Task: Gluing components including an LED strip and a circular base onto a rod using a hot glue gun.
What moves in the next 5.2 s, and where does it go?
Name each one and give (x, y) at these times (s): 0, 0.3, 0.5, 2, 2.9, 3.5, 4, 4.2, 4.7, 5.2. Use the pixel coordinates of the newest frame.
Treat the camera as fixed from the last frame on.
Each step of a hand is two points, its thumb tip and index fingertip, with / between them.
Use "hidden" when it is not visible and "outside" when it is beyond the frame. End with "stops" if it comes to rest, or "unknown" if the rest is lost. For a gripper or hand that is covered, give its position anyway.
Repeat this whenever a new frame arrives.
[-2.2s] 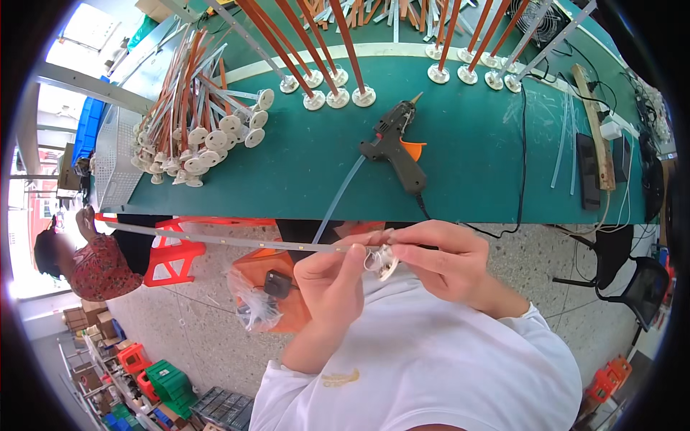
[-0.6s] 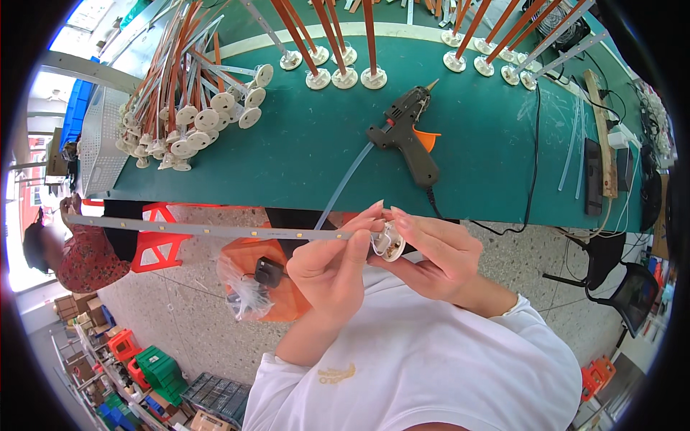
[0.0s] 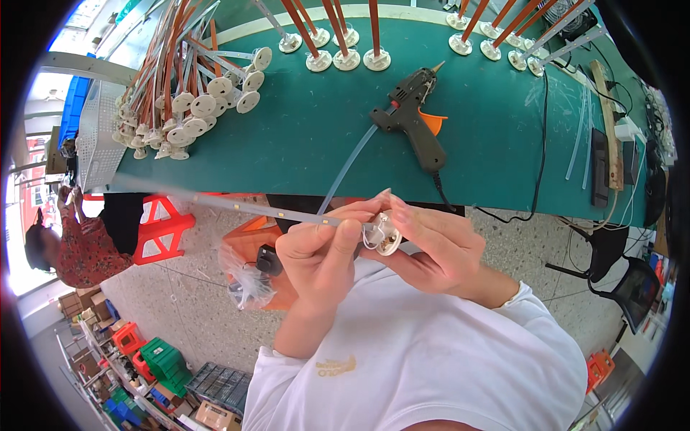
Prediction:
hot glue gun: (411, 114) (411, 114) (411, 114) (424, 109) (406, 171) (394, 167) (392, 167) (390, 169) stops
LED strip with round base: (253, 209) (237, 212) (224, 215) (201, 166) (221, 119) (303, 76) (271, 70) (261, 71) (248, 65) (203, 81)
left hand: (342, 228)/(359, 226) (341, 216)/(359, 218) (332, 213)/(350, 214) (279, 149)/(280, 143) (320, 136)/(317, 134) (328, 129)/(328, 122) stops
right hand: (368, 248)/(389, 211) (362, 240)/(379, 201) (358, 234)/(370, 197) (454, 151)/(452, 98) (400, 198)/(403, 189) (388, 189)/(391, 186) (384, 191)/(395, 187) (383, 193)/(393, 186) (382, 196)/(396, 192) (382, 195)/(393, 194)

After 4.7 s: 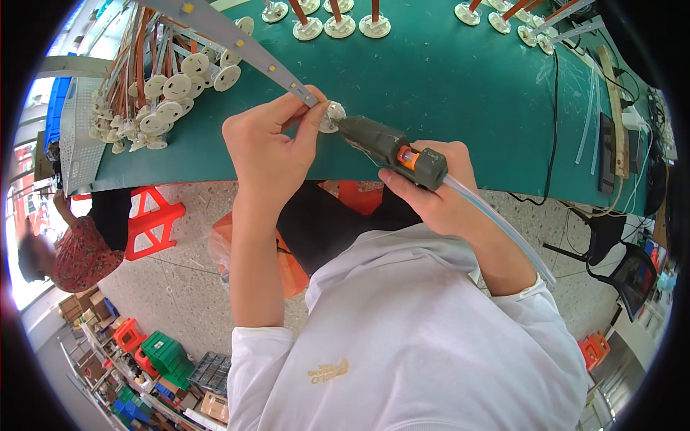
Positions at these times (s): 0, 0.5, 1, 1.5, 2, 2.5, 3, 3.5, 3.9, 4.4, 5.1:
hot glue gun: (392, 150) (387, 150) (385, 148) (388, 145) (385, 150) (384, 152) (387, 156) (485, 151) (517, 157) (513, 168) (514, 160)
LED strip with round base: (226, 34) (179, 40) (216, 104) (195, 98) (184, 91) (182, 83) (184, 70) (222, 83) outside outside outside
left hand: (318, 103)/(318, 98) (321, 107)/(318, 100) (311, 116)/(308, 111) (318, 107)/(317, 102) (316, 114)/(318, 104) (319, 112)/(322, 104) (320, 112)/(322, 103) (344, 111)/(344, 103) outside outside outside
right hand: (385, 178)/(401, 173) (385, 177)/(397, 176) (386, 175)/(397, 177) (390, 172)/(401, 175) (387, 178)/(406, 180) (387, 178)/(408, 179) (391, 185)/(409, 185) (478, 179)/(482, 175) (510, 185)/(507, 172) (507, 195)/(502, 174) (506, 187)/(502, 169)

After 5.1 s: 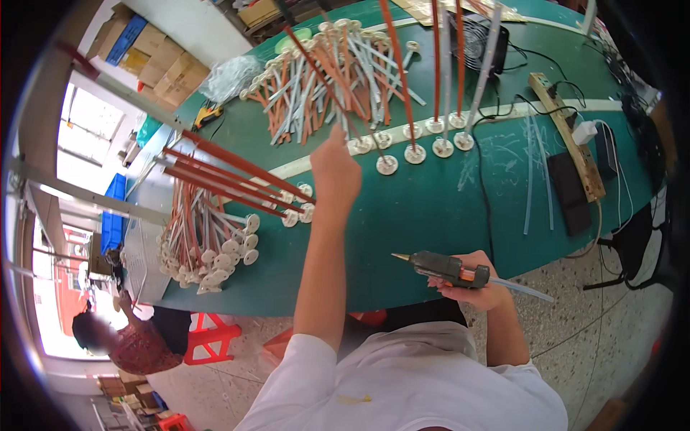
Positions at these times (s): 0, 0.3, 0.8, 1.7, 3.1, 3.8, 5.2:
LED strip with round base: (246, 167) (246, 167) (246, 167) (249, 168) (314, 113) (320, 106) (320, 106)
LED strip with round base: (239, 186) (239, 186) (239, 186) (239, 186) (239, 186) (239, 186) (305, 101)
LED strip with round base: (226, 193) (226, 193) (226, 193) (226, 193) (226, 193) (226, 193) (287, 92)
left hand: (343, 149)/(340, 125) (348, 243)/(356, 216) (322, 242)/(320, 222) (328, 237)/(329, 207) (360, 155)/(356, 159) (274, 214)/(253, 205) (322, 126)/(319, 125)

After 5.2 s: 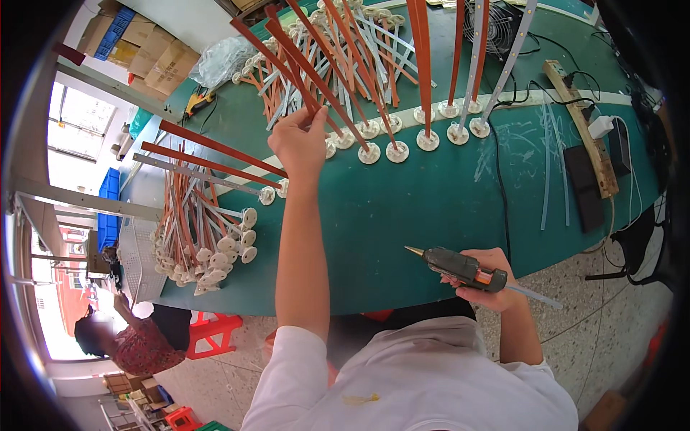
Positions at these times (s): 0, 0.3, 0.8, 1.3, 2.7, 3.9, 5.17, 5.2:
LED strip with round base: (303, 81) (300, 75) (285, 79) (294, 77) stops
LED strip with round base: (282, 71) (281, 63) (268, 94) (274, 81) (265, 92) stops
LED strip with round base: (226, 150) (226, 150) (226, 150) (226, 150) (245, 141) (267, 116) stops
LED strip with round base: (210, 166) (210, 166) (210, 166) (210, 166) (222, 164) (258, 116) (253, 123) (253, 123)
LED strip with round base: (199, 176) (199, 176) (199, 176) (199, 176) (199, 176) (199, 176) (233, 106) (235, 101)
left hand: (322, 109)/(318, 108) (321, 106)/(320, 106) (327, 104)/(309, 111) (332, 107)/(306, 116) (275, 162)/(273, 166) (322, 137)/(298, 142) (278, 131)/(269, 128) (278, 133)/(268, 128)

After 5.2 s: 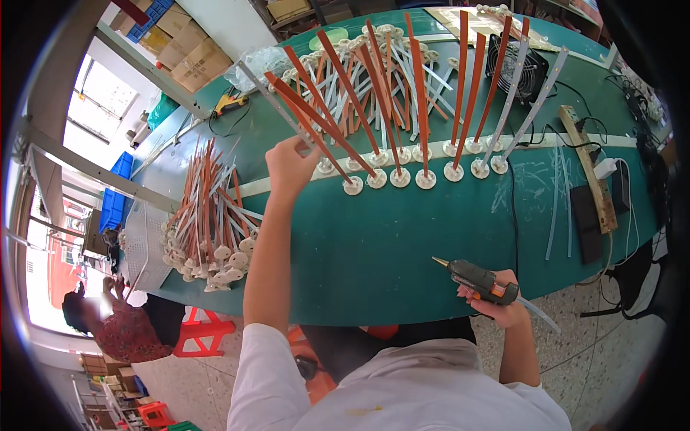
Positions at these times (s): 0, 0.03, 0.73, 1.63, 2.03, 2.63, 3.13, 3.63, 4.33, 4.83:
hot glue gun: (481, 281) (482, 281) (482, 275) (481, 279) (482, 272) (481, 272) (482, 271) (484, 268) (486, 269) (480, 260)
LED strip with round base: (280, 110) (284, 106) (311, 128) (311, 132) (308, 125) (293, 111) (308, 106) stops
LED strip with round base: hidden hidden hidden hidden hidden hidden hidden hidden (196, 230) (182, 292)
left hand: (316, 143)/(306, 138) (315, 144)/(305, 138) (345, 240)/(341, 230) (323, 136)/(314, 138) (326, 150)/(326, 147) (331, 155)/(328, 149) (326, 157)/(310, 136) (187, 226)/(182, 225) (197, 254)/(193, 252) (235, 294)/(233, 289)
right hand: (472, 302)/(470, 291) (472, 302)/(471, 291) (473, 300)/(471, 290) (470, 303)/(470, 291) (473, 297)/(472, 287) (472, 298)/(471, 288) (475, 298)/(473, 290) (478, 293)/(477, 283) (479, 293)/(477, 284) (473, 285)/(471, 277)

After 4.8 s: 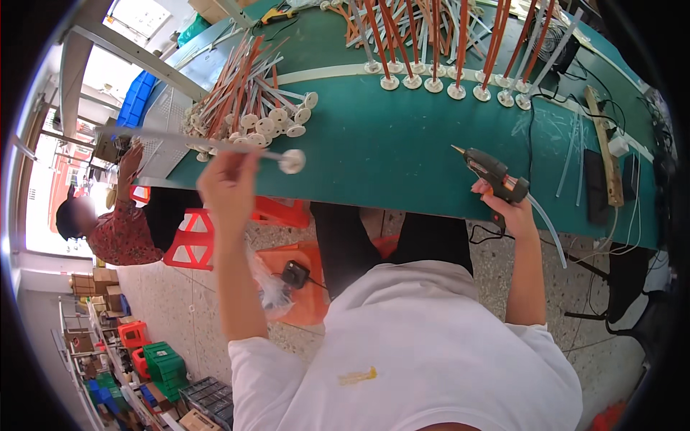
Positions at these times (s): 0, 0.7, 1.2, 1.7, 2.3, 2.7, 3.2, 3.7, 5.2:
hot glue gun: (495, 175) (410, 179) (403, 225) (389, 232) (384, 235) (383, 236) (380, 238) (383, 234) (394, 228)
LED strip with round base: (199, 141) (304, 80) (284, 175) (274, 190) (268, 185) (269, 181) (266, 180) (264, 190) (276, 169)
left hand: (253, 152)/(252, 148) (352, 124)/(353, 109) (344, 169)/(343, 161) (350, 181)/(346, 175) (347, 183)/(346, 177) (348, 182)/(346, 175) (348, 182)/(344, 177) (347, 182)/(345, 177) (363, 173)/(360, 165)
right hand: (486, 198)/(484, 190) (410, 203)/(414, 199) (409, 244)/(409, 225) (398, 249)/(402, 233) (395, 252)/(399, 235) (395, 252)/(400, 240) (392, 253)/(397, 241) (393, 249)/(399, 238) (399, 240)/(411, 239)

